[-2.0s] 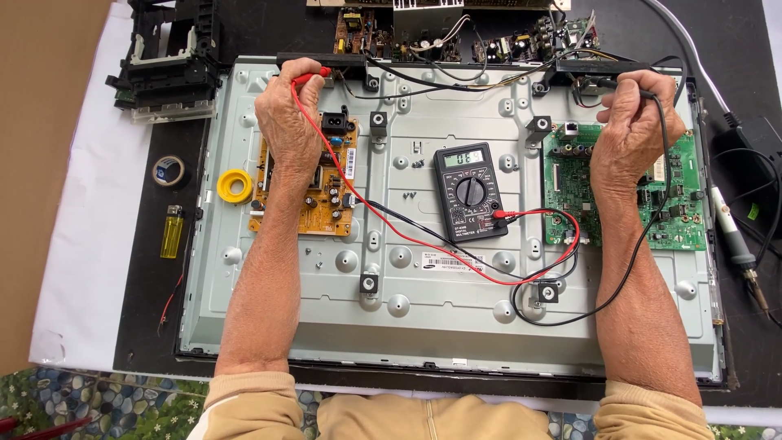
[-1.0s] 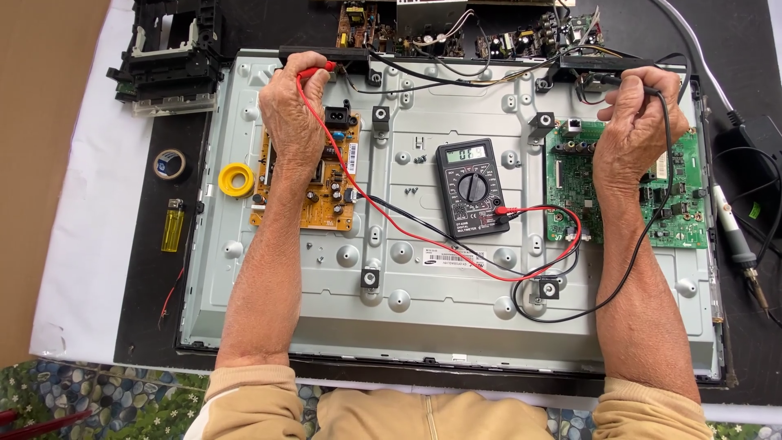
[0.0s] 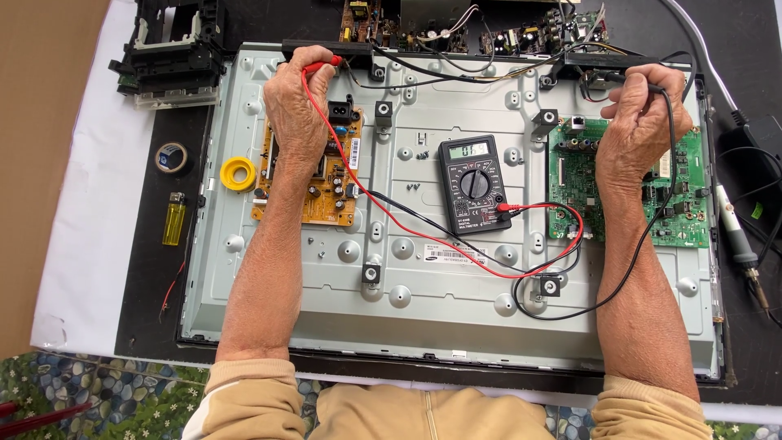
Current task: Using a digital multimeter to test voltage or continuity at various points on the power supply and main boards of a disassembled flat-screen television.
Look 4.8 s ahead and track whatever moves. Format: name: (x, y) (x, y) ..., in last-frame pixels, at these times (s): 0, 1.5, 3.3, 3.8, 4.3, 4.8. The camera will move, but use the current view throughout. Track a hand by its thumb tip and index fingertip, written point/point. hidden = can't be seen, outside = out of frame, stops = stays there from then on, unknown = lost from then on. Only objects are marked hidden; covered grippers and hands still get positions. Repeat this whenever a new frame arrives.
black multimeter probe: (631, 83) (623, 79) hidden hidden (631, 185) (612, 78)
left hand: (329, 65)/(330, 58) (329, 61)/(329, 55) (319, 50)/(317, 46) (320, 52)/(317, 50) stops
right hand: (644, 74)/(628, 78) (636, 71)/(622, 73) (431, 97)/(464, 203) unknown

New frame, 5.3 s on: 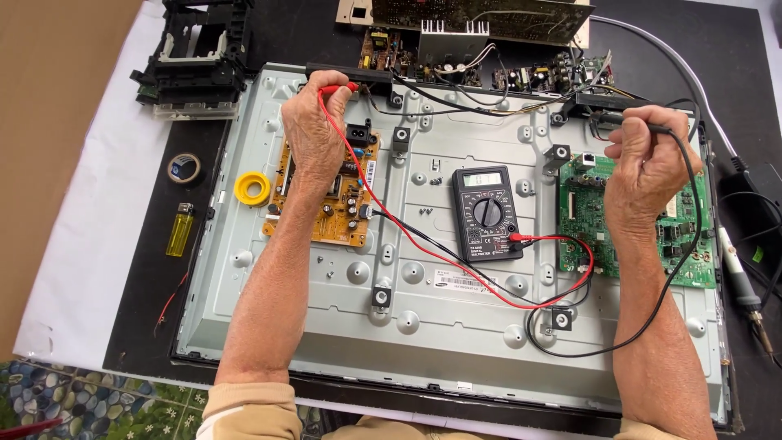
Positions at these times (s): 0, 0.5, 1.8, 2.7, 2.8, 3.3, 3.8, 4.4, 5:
black multimeter probe: (632, 123) (625, 126) (648, 124) (627, 123) (634, 120) (640, 122) (636, 123) (631, 122) (629, 127)
right hand: (641, 115)/(627, 118) (631, 119)/(622, 125) (661, 118)/(636, 125) (636, 119)/(620, 121) (641, 119)/(623, 121) (646, 119)/(624, 124) (643, 120)/(625, 121) stops

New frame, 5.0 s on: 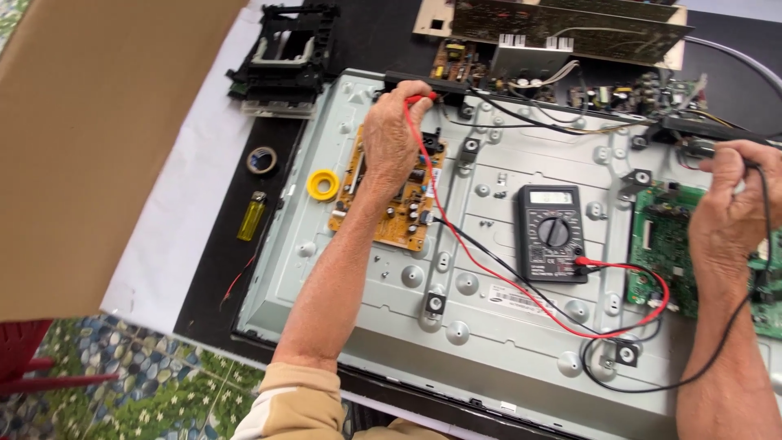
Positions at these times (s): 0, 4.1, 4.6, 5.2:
black multimeter probe: (725, 156) hidden hidden (709, 161)
right hand: (736, 150)/(718, 153) (709, 183)/(702, 173) unknown

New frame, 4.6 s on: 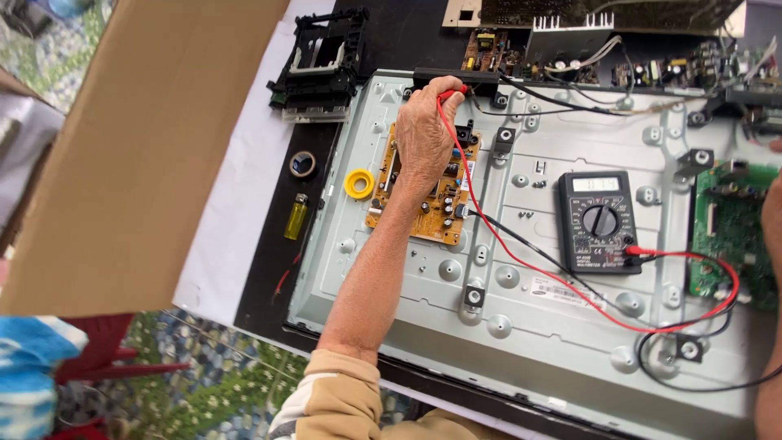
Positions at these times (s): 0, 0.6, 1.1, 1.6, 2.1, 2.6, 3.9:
black multimeter probe: hidden outside (771, 138) outside outside outside outside

